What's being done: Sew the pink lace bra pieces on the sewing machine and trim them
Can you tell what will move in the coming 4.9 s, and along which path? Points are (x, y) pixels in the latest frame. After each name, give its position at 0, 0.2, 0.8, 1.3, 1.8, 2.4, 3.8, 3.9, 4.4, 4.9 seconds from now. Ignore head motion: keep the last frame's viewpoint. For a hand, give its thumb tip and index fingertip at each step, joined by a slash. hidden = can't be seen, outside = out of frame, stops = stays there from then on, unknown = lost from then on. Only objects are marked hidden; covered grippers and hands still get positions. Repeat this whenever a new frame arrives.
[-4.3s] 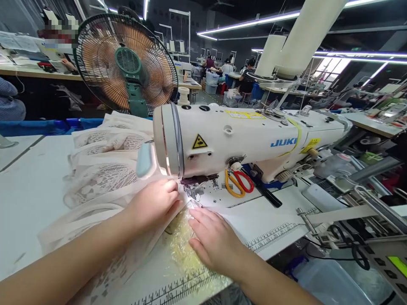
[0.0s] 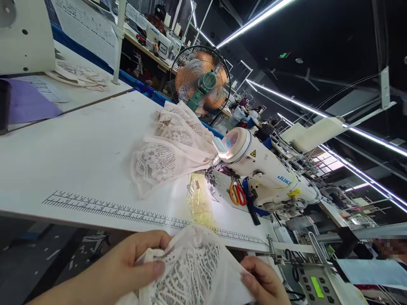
pink lace bra piece: (191, 273) (158, 235) (154, 172) (151, 161) (162, 157) (160, 156) (170, 152) (171, 152) (172, 153) (169, 152)
left hand: (167, 266)/(166, 265) (139, 206)/(147, 201) (147, 139)/(151, 131) (201, 191)/(203, 187) (203, 188)/(204, 185) (205, 187)/(205, 181) (204, 181)/(205, 177) (201, 183)/(204, 184) stops
right hand: (245, 275)/(237, 281) (224, 236)/(216, 239) (202, 188)/(200, 188) (206, 205)/(201, 197) (210, 207)/(205, 198) (209, 209)/(205, 200) (206, 199)/(204, 192) (206, 199)/(203, 193) (210, 202)/(204, 197) (216, 201)/(210, 197)

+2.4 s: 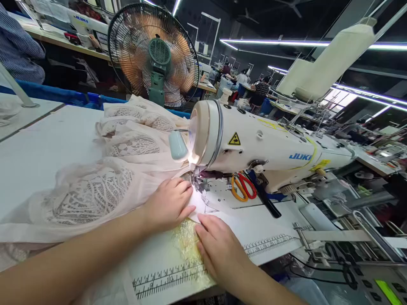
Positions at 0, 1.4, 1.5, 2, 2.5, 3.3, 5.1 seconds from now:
pink lace bra piece: (95, 199) (107, 189) (107, 188) (106, 191) (104, 190) (107, 179) (120, 245)
left hand: (192, 205)/(192, 193) (188, 197)/(191, 188) (183, 204)/(191, 199) (180, 210)/(189, 207) (180, 206)/(188, 207) (180, 194)/(186, 196) (126, 168)/(134, 169)
right hand: (201, 242)/(193, 229) (194, 229)/(191, 215) (192, 228)/(189, 217) (199, 234)/(189, 227) (207, 228)/(197, 225) (205, 230)/(195, 226) (184, 226)/(179, 224)

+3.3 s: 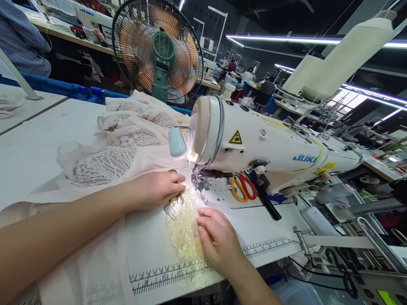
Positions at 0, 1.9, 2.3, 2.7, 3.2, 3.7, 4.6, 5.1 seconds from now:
pink lace bra piece: (105, 174) (116, 240) (133, 226) (103, 214) (115, 207) (114, 204) (120, 200) (125, 188)
left hand: (178, 191)/(184, 194) (124, 163)/(133, 164) unknown
right hand: (202, 229)/(192, 225) (181, 224)/(176, 221) (179, 216)/(176, 204) (184, 215)/(179, 204) (193, 228)/(188, 214) (196, 229)/(188, 219) (194, 224)/(189, 210) (193, 220)/(190, 204)

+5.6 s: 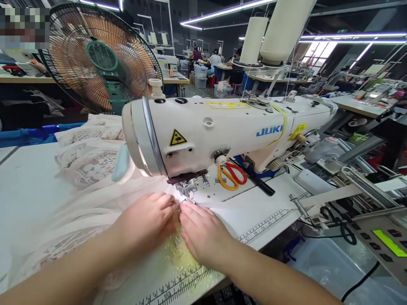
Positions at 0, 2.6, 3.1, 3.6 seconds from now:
pink lace bra piece: (83, 220) (106, 210) (106, 210) (99, 210)
scissors with orange and red handles: (231, 174) hidden hidden (229, 184)
left hand: (174, 215)/(175, 212) (151, 181)/(158, 182) (151, 181)/(157, 181) (148, 183)/(153, 186)

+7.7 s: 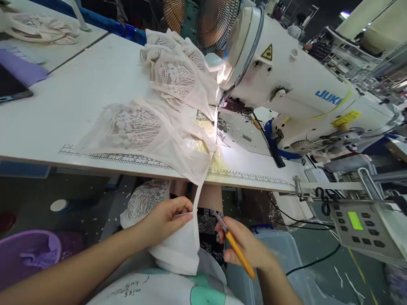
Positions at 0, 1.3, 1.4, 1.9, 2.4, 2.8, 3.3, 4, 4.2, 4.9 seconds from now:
pink lace bra piece: (175, 246) (188, 241) (188, 241) (192, 227) (188, 228) (186, 218) outside (158, 255) (162, 235) (158, 230)
scissors with orange and red handles: (233, 243) (218, 217) (216, 219) (219, 225) (215, 229) (223, 225) (235, 277) (207, 237) (217, 227) (216, 214)
left hand: (191, 215)/(190, 219) (188, 209)/(189, 216) (187, 210)/(188, 217) (192, 211)/(186, 219) (192, 213)/(189, 213) (182, 203)/(179, 210) outside (173, 218)/(163, 236) (177, 202)/(173, 215) (169, 199)/(164, 208)
right hand: (222, 261)/(220, 242) (197, 230)/(200, 222) (194, 237)/(201, 223) (201, 223)/(209, 219) (196, 222)/(208, 223) (204, 219)/(212, 219) (189, 259)/(199, 254) (187, 228)/(187, 224) (189, 222)/(193, 212) (185, 212)/(196, 210)

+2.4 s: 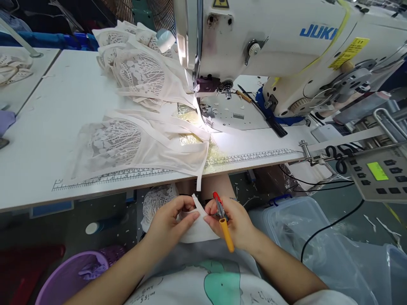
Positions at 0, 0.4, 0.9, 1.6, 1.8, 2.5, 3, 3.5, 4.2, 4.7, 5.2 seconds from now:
pink lace bra piece: (196, 227) (190, 219) outside (160, 269) (161, 247) (150, 247) outside hidden outside (179, 241) (184, 231)
scissors with orange and red handles: (223, 221) (230, 215) (238, 278) (208, 237) (218, 223) (212, 212) (230, 283) hidden (201, 275) (245, 235) (246, 223)
left hand: (196, 211)/(194, 211) (180, 207)/(180, 213) unknown
right hand: (201, 219)/(215, 216) (209, 214)/(218, 212) (186, 271)/(193, 265) (186, 233)/(182, 231) (188, 225)/(189, 215) (178, 219)/(190, 213) (165, 296)/(186, 291) unknown

